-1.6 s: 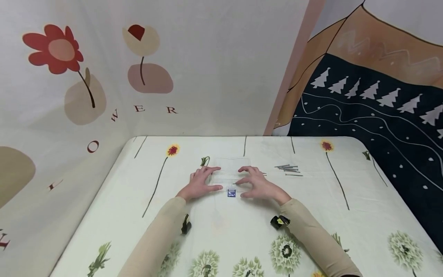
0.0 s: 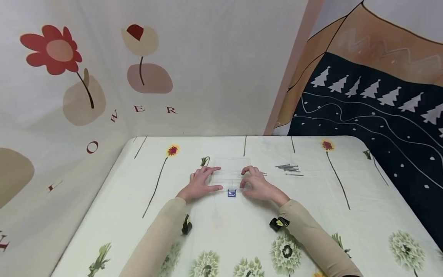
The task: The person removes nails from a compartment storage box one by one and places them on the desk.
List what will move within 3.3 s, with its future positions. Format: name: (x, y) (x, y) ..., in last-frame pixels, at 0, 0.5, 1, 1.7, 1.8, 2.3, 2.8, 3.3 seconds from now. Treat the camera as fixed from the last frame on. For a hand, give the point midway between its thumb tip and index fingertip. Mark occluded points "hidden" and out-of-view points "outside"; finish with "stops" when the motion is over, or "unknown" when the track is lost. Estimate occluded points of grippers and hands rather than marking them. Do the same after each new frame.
thin gray metal nail: hidden hidden hidden (238, 187) (238, 187) (237, 184) (247, 177) (260, 173)
right hand: (237, 192) (236, 191) (236, 191) (233, 190) (232, 190) (232, 187) (242, 177) (255, 173)

